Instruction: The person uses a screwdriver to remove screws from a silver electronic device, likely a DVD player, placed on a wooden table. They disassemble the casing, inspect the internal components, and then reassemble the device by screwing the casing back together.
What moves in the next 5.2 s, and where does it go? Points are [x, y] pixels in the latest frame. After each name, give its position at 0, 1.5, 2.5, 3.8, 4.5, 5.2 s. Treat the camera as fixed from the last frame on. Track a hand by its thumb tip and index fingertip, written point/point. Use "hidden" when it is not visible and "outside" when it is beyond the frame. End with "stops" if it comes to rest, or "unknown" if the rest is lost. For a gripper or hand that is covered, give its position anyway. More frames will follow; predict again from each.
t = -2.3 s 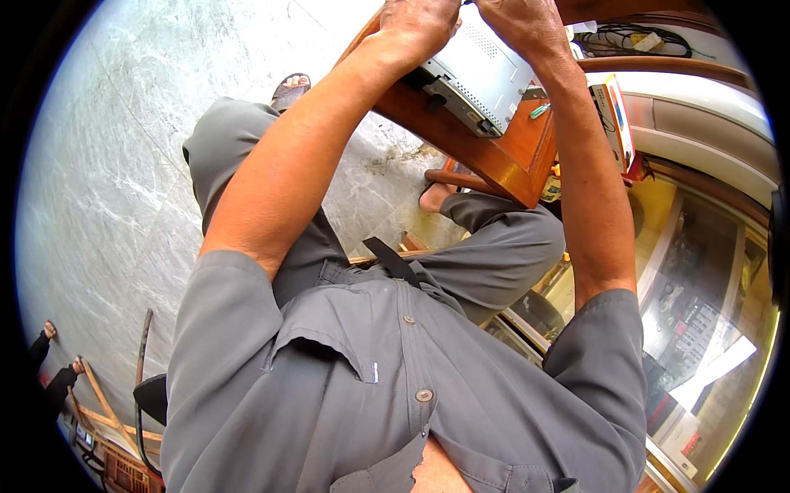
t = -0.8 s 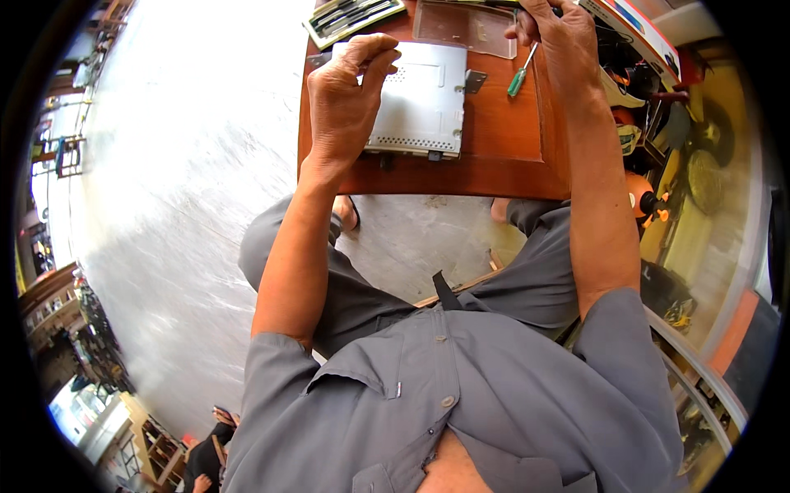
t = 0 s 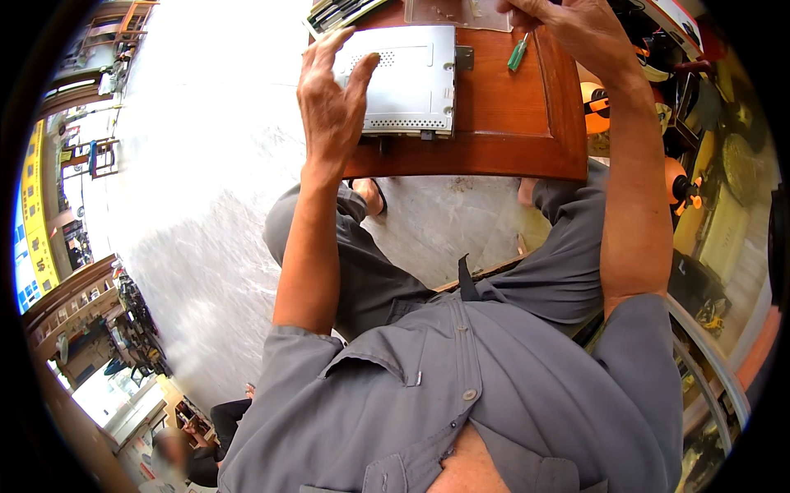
left hand: [376, 58]/[349, 35] [396, 137]/[321, 73] [321, 90]/[332, 79] [404, 43]/[384, 9] [459, 20]/[451, 13] [443, 16]/[435, 13]
right hand: outside [470, 93]/[472, 100] [470, 83]/[482, 85] [464, 70]/[469, 71] [464, 72]/[469, 73] [523, 48]/[522, 33]

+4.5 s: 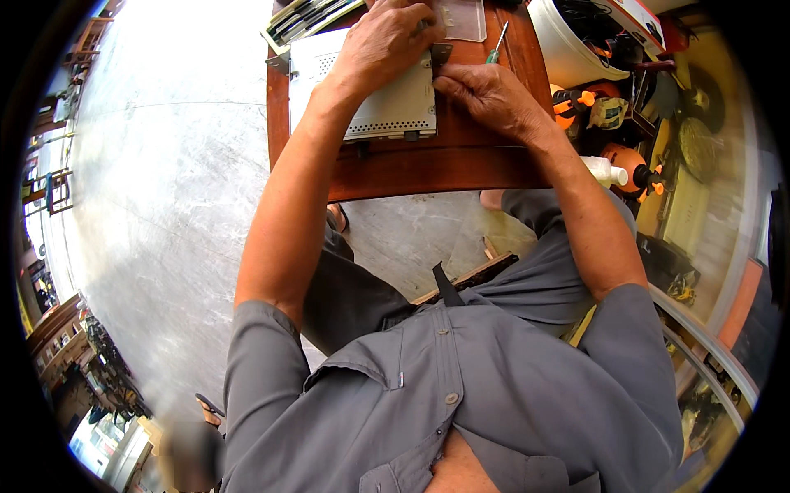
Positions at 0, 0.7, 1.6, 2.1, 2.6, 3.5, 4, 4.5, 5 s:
green-handled screwdriver: [495, 53] [489, 61] [530, 43] [422, 159] [406, 162] [398, 151] [402, 145] stops
left hand: [435, 30]/[425, 23] [421, 26]/[410, 23] [315, 25]/[307, 15] [284, 70]/[274, 63] [296, 47]/[294, 56] [297, 49]/[296, 58] [301, 45]/[299, 42] [299, 46]/[298, 45] [301, 47]/[300, 52]
right hand: [439, 85]/[442, 84] [495, 57]/[493, 42] [520, 46]/[524, 19] [429, 169]/[417, 138] [401, 161]/[391, 139] [409, 156]/[403, 135] [406, 146]/[398, 127] [414, 148]/[405, 127] [406, 155]/[408, 141]

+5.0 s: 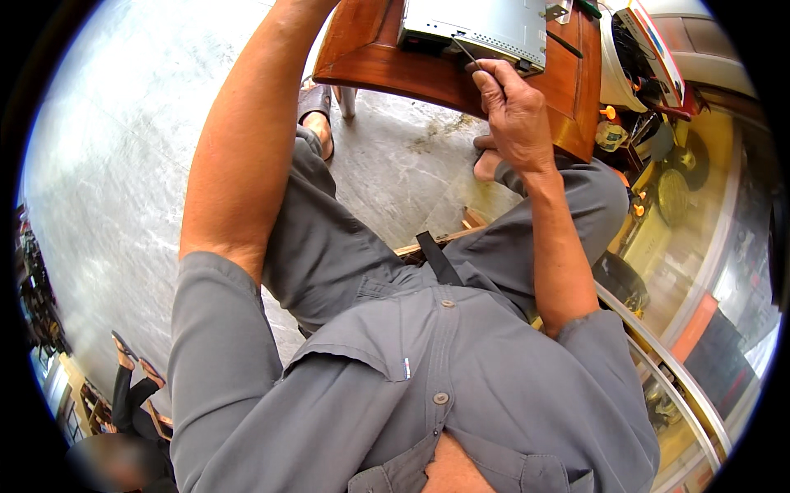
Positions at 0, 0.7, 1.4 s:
green-handled screwdriver: [473, 60] [473, 51] [519, 85]
right hand: [474, 75]/[474, 66] [479, 65]/[475, 50] [520, 94]/[522, 95]

